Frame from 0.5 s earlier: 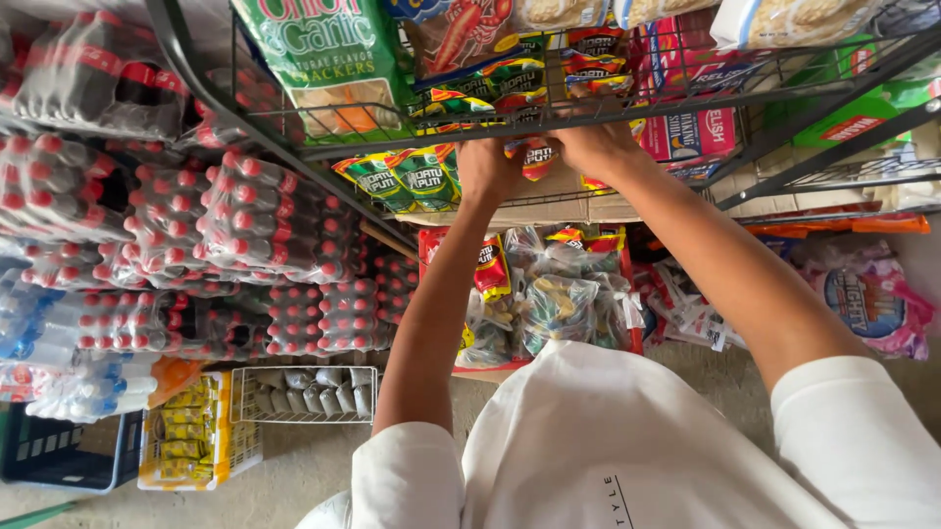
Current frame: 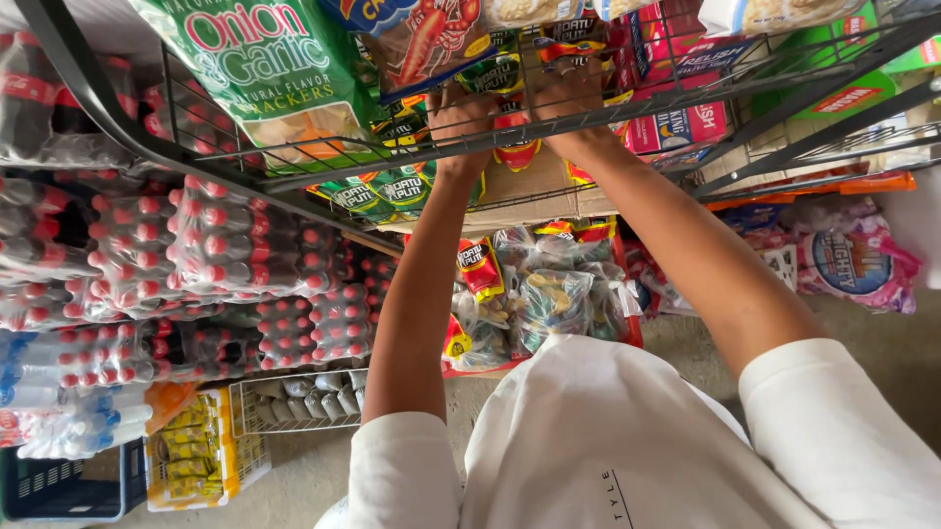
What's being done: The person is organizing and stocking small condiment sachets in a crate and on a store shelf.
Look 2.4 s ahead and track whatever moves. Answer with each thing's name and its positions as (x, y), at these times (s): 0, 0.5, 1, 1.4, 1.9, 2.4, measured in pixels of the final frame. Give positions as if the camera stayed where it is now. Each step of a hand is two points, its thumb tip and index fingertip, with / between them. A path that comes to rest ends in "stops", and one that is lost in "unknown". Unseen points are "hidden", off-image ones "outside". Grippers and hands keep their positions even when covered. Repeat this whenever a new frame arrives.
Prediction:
red Datu Puti sachet: (513, 138) (521, 154) (539, 170) stops
red Datu Puti sachet: (579, 234) (579, 234) (565, 260) (580, 277) (614, 319) (611, 353)
left hand: (497, 110)/(496, 101) (501, 147)/(500, 120) (529, 347)/(533, 338) (570, 340)/(550, 320) (629, 367)/(619, 346) (595, 333)/(596, 327)
right hand: (529, 110)/(544, 106) (541, 186)/(541, 176) (573, 274)/(564, 244) (599, 271)/(597, 264) (637, 285)/(665, 294) (608, 320)/(606, 318)

